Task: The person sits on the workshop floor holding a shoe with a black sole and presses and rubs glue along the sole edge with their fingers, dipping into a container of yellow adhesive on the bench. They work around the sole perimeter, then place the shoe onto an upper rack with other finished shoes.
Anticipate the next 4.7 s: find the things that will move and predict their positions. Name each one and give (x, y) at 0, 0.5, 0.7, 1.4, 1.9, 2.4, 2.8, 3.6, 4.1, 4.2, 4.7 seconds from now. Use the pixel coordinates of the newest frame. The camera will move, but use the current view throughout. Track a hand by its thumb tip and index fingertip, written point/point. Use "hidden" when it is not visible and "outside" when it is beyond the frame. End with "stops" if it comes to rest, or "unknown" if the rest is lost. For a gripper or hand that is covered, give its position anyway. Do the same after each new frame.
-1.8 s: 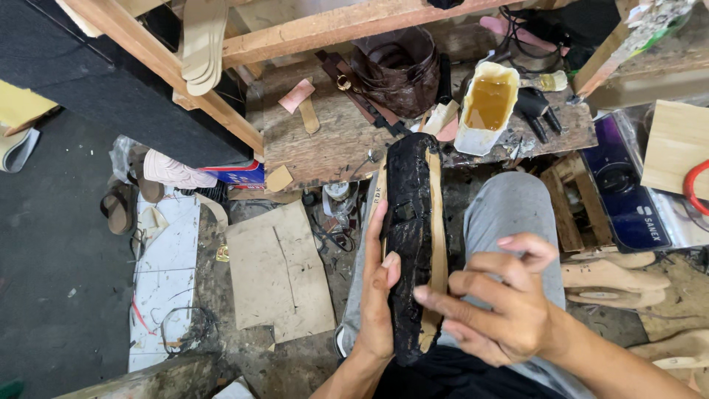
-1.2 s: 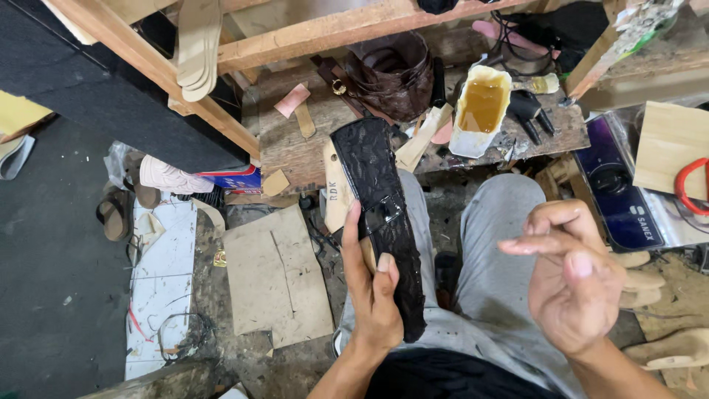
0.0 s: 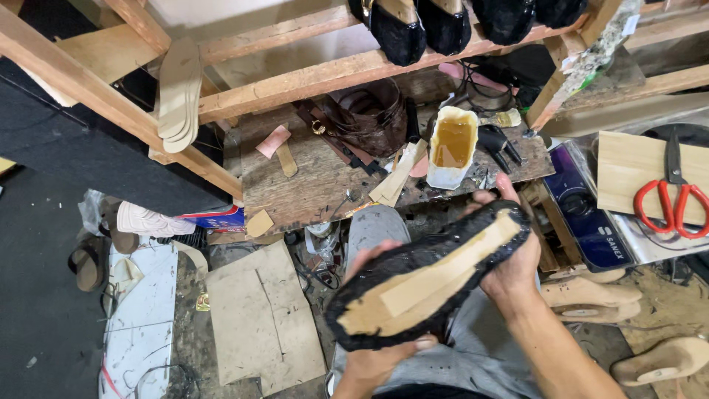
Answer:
black shoe on a wooden last: (429, 276) (385, 273) (387, 269) (402, 272) (408, 283) stops
left hand: (433, 342)/(372, 252) (420, 306)/(351, 267) (427, 299)/(360, 278) (428, 314)/(385, 299) (430, 321)/(385, 305) stops
right hand: (511, 195)/(498, 169) (424, 172)/(440, 146) (437, 167)/(457, 164) (459, 362)/(416, 290) (460, 362)/(416, 301) (456, 361)/(418, 309) (449, 350)/(420, 302) (454, 376)/(422, 327) (453, 375)/(423, 336) (457, 373)/(422, 335) (453, 346)/(418, 315)

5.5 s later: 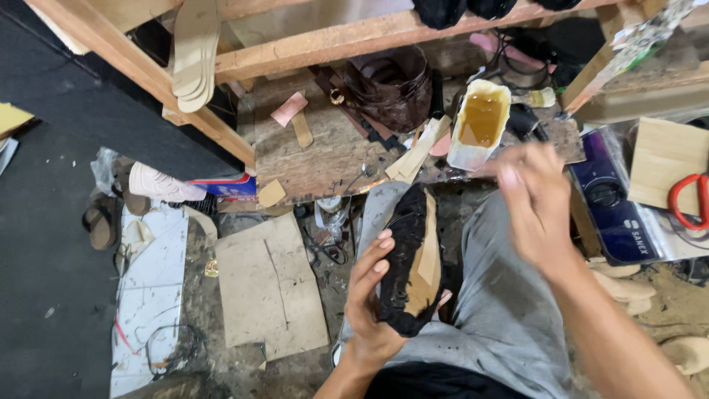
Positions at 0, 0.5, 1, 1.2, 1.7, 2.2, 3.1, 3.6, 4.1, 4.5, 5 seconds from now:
black shoe on a wooden last: (411, 260) (412, 254) (423, 257) (423, 260) (427, 264) (427, 266) (438, 275) (441, 286) (442, 289) (443, 291) (444, 298)
left hand: (446, 296)/(384, 265) (449, 290)/(385, 257) (448, 292)/(406, 265) (449, 296)/(406, 270) (452, 298)/(410, 271) (453, 304)/(409, 272) (465, 313)/(416, 269) (469, 331)/(414, 267) (467, 335)/(413, 259) (468, 333)/(416, 260) (467, 339)/(417, 260)
right hand: (497, 166)/(475, 165) (455, 131)/(478, 134) (490, 346)/(439, 272) (498, 345)/(447, 284) (498, 337)/(446, 289) (487, 347)/(442, 295) (484, 344)/(440, 286) (462, 351)/(436, 298) (467, 339)/(443, 293) (466, 336)/(441, 286) (466, 348)/(442, 299)

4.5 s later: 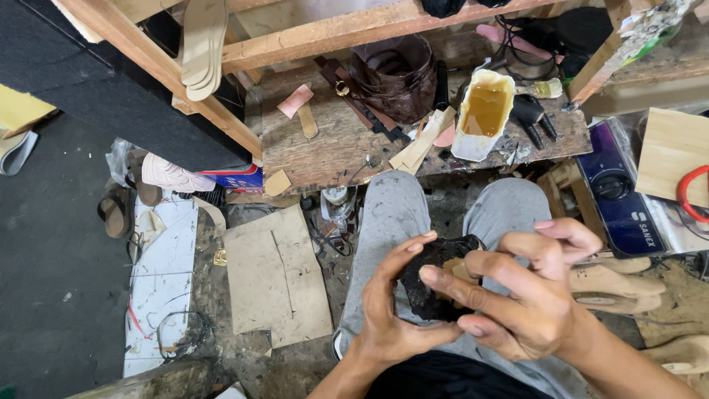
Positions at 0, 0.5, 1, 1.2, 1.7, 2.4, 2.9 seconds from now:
black shoe on a wooden last: (440, 277) (440, 283) (441, 284) (441, 284) (441, 288) (441, 291) (447, 302)
left hand: (464, 319)/(413, 246) (463, 325)/(415, 246) (464, 325)/(420, 241) (465, 327)/(423, 242) (462, 333)/(426, 241) (461, 339)/(427, 244) (460, 343)/(431, 244)

